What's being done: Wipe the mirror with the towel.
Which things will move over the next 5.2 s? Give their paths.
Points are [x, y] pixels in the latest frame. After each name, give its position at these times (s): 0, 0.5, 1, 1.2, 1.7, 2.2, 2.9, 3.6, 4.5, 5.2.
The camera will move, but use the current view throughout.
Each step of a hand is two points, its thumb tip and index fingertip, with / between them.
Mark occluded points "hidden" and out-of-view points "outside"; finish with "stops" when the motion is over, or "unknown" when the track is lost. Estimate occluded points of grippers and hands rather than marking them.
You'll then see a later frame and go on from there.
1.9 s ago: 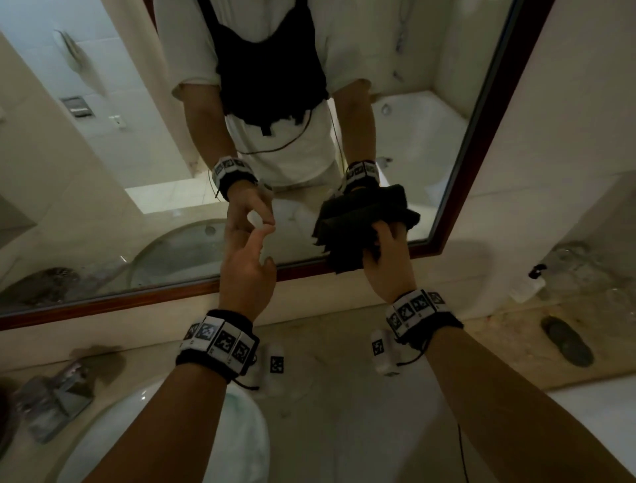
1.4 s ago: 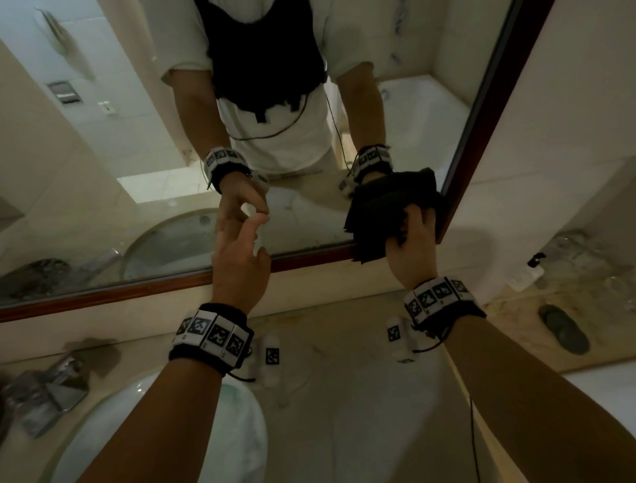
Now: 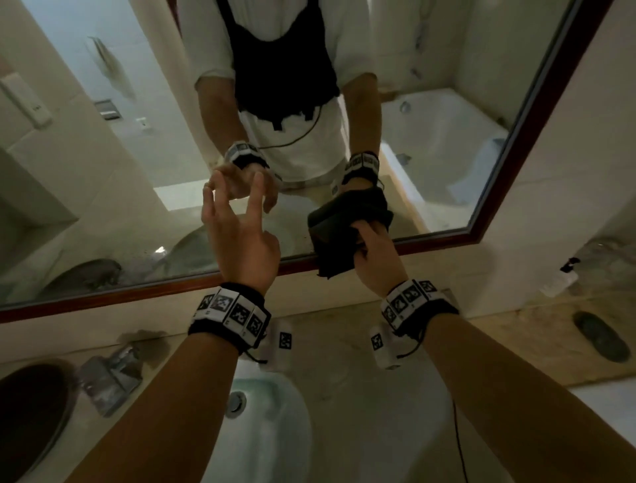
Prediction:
dark gray towel: [348, 232] [432, 219] [447, 166] [450, 139] [400, 201] [411, 196] [395, 201] [332, 217] [269, 234] [339, 223]
left hand: [262, 237]/[256, 179] [286, 236]/[259, 178] [307, 231]/[289, 171] [306, 232]/[291, 170] [355, 255]/[363, 245] [408, 227]/[415, 193] [410, 221]/[400, 187] [351, 232]/[330, 206] [291, 249]/[269, 227] [360, 231]/[340, 214]
right hand: [358, 245]/[348, 222] [444, 230]/[441, 207] [461, 174]/[460, 141] [460, 145]/[464, 107] [411, 222]/[409, 190] [443, 223]/[420, 194] [455, 214]/[450, 171] [399, 222]/[414, 163] stops

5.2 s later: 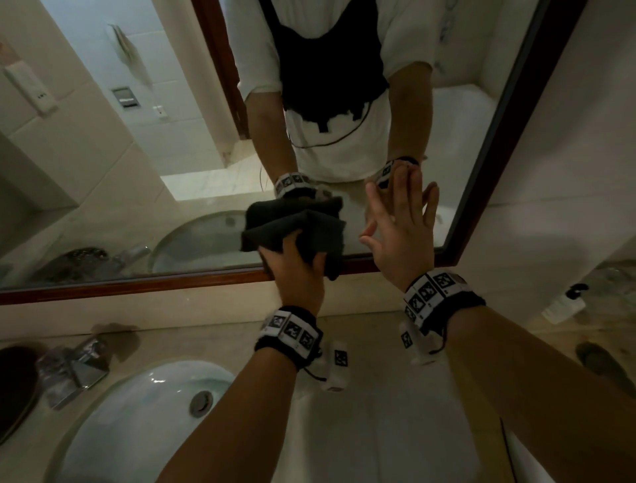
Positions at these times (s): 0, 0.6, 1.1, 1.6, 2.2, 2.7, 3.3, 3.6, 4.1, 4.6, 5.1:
dark gray towel: [297, 234] [243, 239] [225, 243] [208, 212] [309, 222] [260, 239] [168, 246] [143, 249] [215, 246] [134, 250] [181, 242]
left hand: [320, 244]/[299, 225] [269, 254]/[244, 232] [254, 256]/[224, 235] [238, 226]/[205, 200] [333, 234]/[315, 210] [283, 246]/[265, 231] [192, 256]/[171, 239] [167, 258]/[140, 243] [238, 248]/[217, 235] [159, 265]/[131, 245] [208, 252]/[180, 233]
right hand: [364, 236]/[373, 178] [364, 236]/[374, 181] [365, 235]/[374, 181] [365, 234]/[373, 182] [365, 236]/[372, 183] [348, 236]/[375, 178] [281, 245]/[293, 184] [288, 245]/[297, 189] stops

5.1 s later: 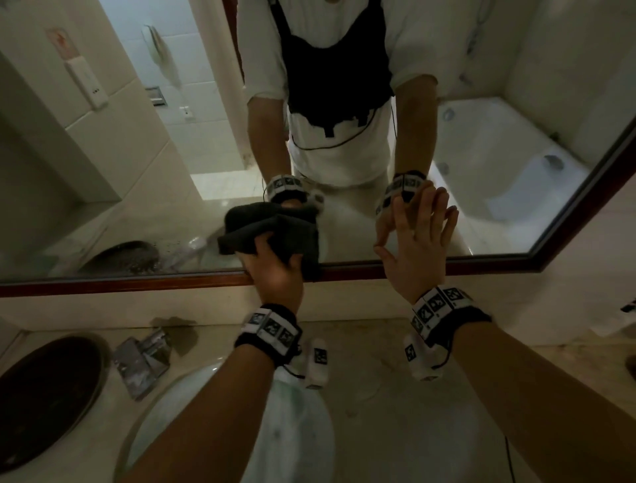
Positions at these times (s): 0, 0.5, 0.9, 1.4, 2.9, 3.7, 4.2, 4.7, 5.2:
dark gray towel: [272, 238] [224, 208] [253, 207] [330, 240] [307, 239] [192, 245] [171, 247] [217, 245] [139, 246]
left hand: [297, 249]/[273, 229] [250, 223]/[222, 198] [281, 218]/[253, 196] [355, 245]/[335, 231] [329, 252]/[299, 232] [216, 254]/[195, 240] [198, 255]/[169, 241] [239, 257]/[217, 238] [166, 257]/[133, 240]
right hand: [376, 246]/[400, 194] [378, 247]/[401, 198] [400, 248]/[411, 202] [440, 222]/[475, 168] [413, 235]/[440, 180] [285, 240]/[303, 184] [291, 241]/[310, 188] [293, 242]/[309, 191] [296, 244]/[310, 193]

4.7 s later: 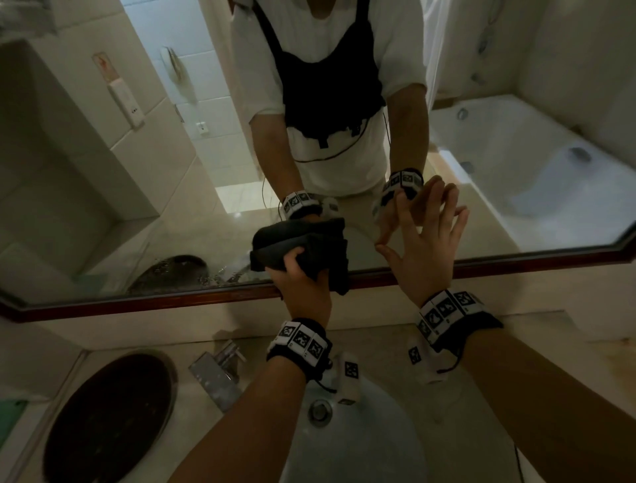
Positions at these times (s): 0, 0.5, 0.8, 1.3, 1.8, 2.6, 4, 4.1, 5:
dark gray towel: [301, 252] [225, 257] [230, 241] [243, 209] [326, 221] [323, 251] [136, 268] [135, 268] [221, 256]
left hand: [323, 262]/[301, 245] [250, 267]/[220, 252] [261, 252]/[230, 228] [273, 224]/[238, 200] [349, 237]/[329, 214] [345, 259]/[324, 244] [166, 273]/[135, 260] [165, 274]/[130, 258] [240, 271]/[218, 252]
right hand: [379, 245]/[404, 192] [382, 246]/[405, 193] [382, 246]/[405, 193] [381, 245]/[405, 194] [390, 248]/[404, 198] [405, 260]/[406, 209] [288, 265]/[293, 211] stops

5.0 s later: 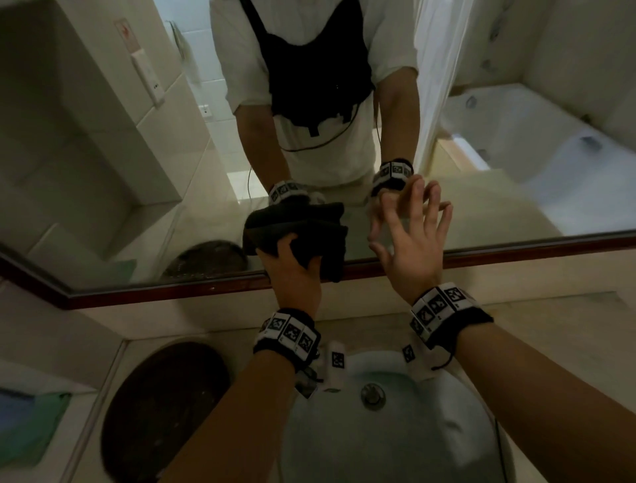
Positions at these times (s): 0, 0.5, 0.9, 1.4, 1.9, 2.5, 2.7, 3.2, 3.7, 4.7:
dark gray towel: [297, 237] [207, 251] [166, 256] [289, 243] [210, 251] [287, 236] [288, 236] [235, 245] [148, 260] [73, 271]
left hand: [317, 253]/[295, 232] [232, 262]/[203, 246] [194, 270]/[160, 253] [309, 258]/[287, 237] [234, 261]/[202, 241] [307, 246]/[282, 227] [307, 248]/[285, 229] [257, 257]/[232, 239] [169, 272]/[143, 254] [91, 286]/[62, 268]
right hand: [374, 243]/[388, 193] [363, 242]/[388, 194] [363, 244]/[386, 195] [369, 254]/[383, 199] [377, 257]/[386, 201] [402, 239]/[402, 196] [404, 242]/[406, 194] [352, 248]/[349, 195] [229, 251]/[224, 192] [232, 248]/[227, 191]

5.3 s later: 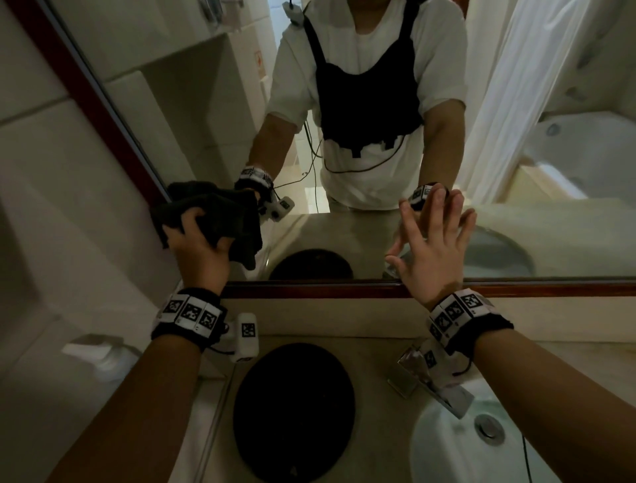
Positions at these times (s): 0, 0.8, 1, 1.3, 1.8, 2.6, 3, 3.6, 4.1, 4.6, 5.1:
dark gray towel: [209, 219] [235, 251] [219, 224] [202, 190] [227, 218] [296, 221] [286, 196] [201, 189] [200, 191] [203, 164] [296, 158]
left hand: [225, 237]/[202, 212] [249, 263]/[226, 242] [234, 241]/[208, 216] [224, 202]/[188, 175] [249, 234]/[216, 206] [316, 237]/[293, 209] [299, 213]/[280, 182] [220, 205]/[183, 178] [233, 209]/[198, 178] [236, 183]/[203, 147] [321, 187]/[311, 136]
right hand: [389, 255]/[408, 200] [396, 260]/[410, 203] [414, 254]/[419, 204] [421, 203]/[438, 140] [418, 191]/[448, 111] [419, 190]/[445, 120] [419, 189]/[445, 123] [418, 190]/[445, 125] stops

